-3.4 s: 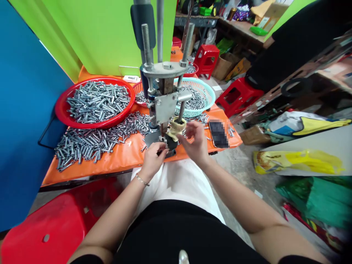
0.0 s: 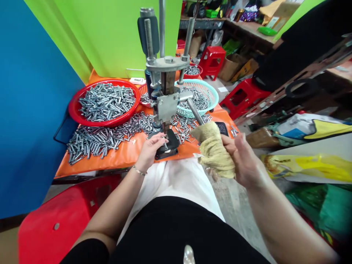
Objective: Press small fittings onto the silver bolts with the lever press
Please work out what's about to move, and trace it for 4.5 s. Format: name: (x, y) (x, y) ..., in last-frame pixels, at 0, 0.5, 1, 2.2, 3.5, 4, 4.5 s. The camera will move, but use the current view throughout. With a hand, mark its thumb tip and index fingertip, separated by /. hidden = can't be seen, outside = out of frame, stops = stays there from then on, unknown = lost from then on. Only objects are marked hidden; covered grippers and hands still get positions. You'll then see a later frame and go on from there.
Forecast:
press lever with yellow cloth-wrapped handle: (213, 149) (187, 139) (178, 129) (210, 146) (193, 140) (192, 139) (191, 139)
silver bolt with fitting: (166, 145) (150, 148) (166, 152) (165, 139) hidden hidden hidden
left hand: (165, 139)/(167, 141) (151, 142)/(151, 143) (166, 148)/(163, 147) (167, 136)/(167, 138) (123, 138)/(118, 136) (132, 141)/(131, 142) (166, 141)/(163, 141)
right hand: (232, 132)/(201, 140) (188, 134)/(183, 132) (169, 159)/(163, 154) (197, 146)/(198, 140) (183, 140)/(187, 136) stops

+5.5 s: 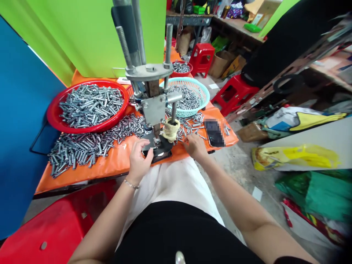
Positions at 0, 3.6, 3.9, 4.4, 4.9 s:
press lever with yellow cloth-wrapped handle: (171, 131) (205, 152) (181, 143) (176, 137) (176, 137)
silver bolt with fitting: hidden (156, 149) (153, 152) (146, 154) hidden
left hand: (150, 149)/(149, 145) (157, 142)/(156, 146) (150, 146)/(154, 149) (142, 146)/(143, 151) (137, 153)/(138, 152)
right hand: (185, 143)/(185, 143) (223, 155)/(205, 129) (181, 146)/(184, 126) (172, 141)/(179, 123) (171, 142)/(176, 128)

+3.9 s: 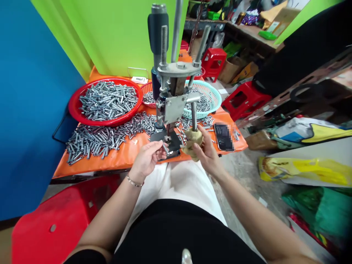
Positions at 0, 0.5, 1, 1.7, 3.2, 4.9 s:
press lever with yellow cloth-wrapped handle: (193, 142) (187, 136) (187, 136) (186, 134) (181, 129) hidden
silver bolt with fitting: (166, 148) (158, 150) hidden hidden hidden hidden
silver bolt with fitting: hidden hidden hidden hidden (145, 148) (169, 136)
left hand: (164, 142)/(166, 146) (155, 142)/(155, 146) (146, 149)/(148, 149) (151, 152)/(149, 154) (149, 149)/(147, 150) (172, 134)/(167, 134)
right hand: (194, 144)/(197, 125) (184, 140)/(191, 123) (183, 141)/(187, 128) (183, 142)/(186, 130) (169, 141)/(167, 139) unknown

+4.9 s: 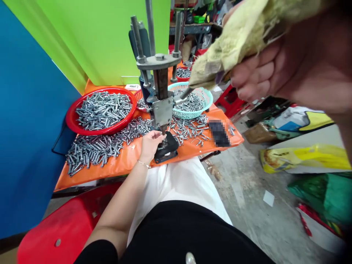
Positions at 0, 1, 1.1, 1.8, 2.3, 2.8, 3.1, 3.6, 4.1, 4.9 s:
press lever with yellow cloth-wrapped handle: hidden (237, 127) (222, 131) (195, 144) (190, 144) (188, 141) (186, 140) (185, 138) (191, 141) (181, 132)
silver bolt with fitting: (164, 138) (164, 139) (164, 141) (165, 144) (157, 153) hidden hidden hidden hidden hidden
small silver fitting: hidden hidden hidden hidden hidden hidden hidden (150, 147) (165, 140) (164, 140)
left hand: (167, 135)/(163, 136) (167, 142)/(164, 137) (165, 144)/(164, 135) (166, 139)/(166, 143) (155, 146)/(158, 152) (127, 142)/(125, 141) (131, 142)/(131, 142) (150, 148)/(151, 147) (165, 140)/(162, 142) (164, 142)/(162, 143)

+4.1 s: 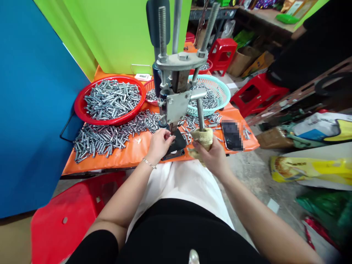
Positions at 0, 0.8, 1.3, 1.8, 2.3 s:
press lever with yellow cloth-wrapped handle: (202, 142) (191, 131) (194, 135) (186, 129) (186, 129)
small silver fitting: (173, 137) (172, 137) (170, 139) (168, 142) (166, 145)
left hand: (172, 137)/(169, 139) (172, 139)/(170, 140) (174, 140)/(171, 138) (173, 141)/(172, 136) (168, 146)/(167, 143)
right hand: (192, 141)/(196, 136) (183, 132)/(188, 125) (185, 139)/(189, 130) (197, 132)/(199, 127) (207, 133)/(206, 135)

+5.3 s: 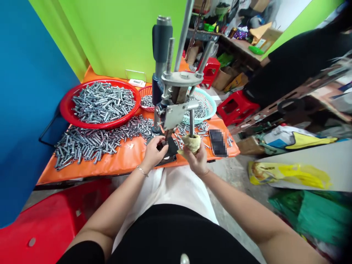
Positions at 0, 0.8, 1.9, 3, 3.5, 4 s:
press lever with yellow cloth-wrapped handle: (191, 144) hidden (179, 135) stops
silver bolt with fitting: (164, 144) (158, 155) hidden hidden hidden hidden
silver bolt with fitting: hidden hidden hidden hidden (187, 144) (174, 159)
left hand: (167, 146)/(168, 141) (157, 148)/(160, 151) (143, 146)/(145, 145) (164, 156)/(162, 155) (167, 157)/(165, 157) (173, 160)/(173, 160)

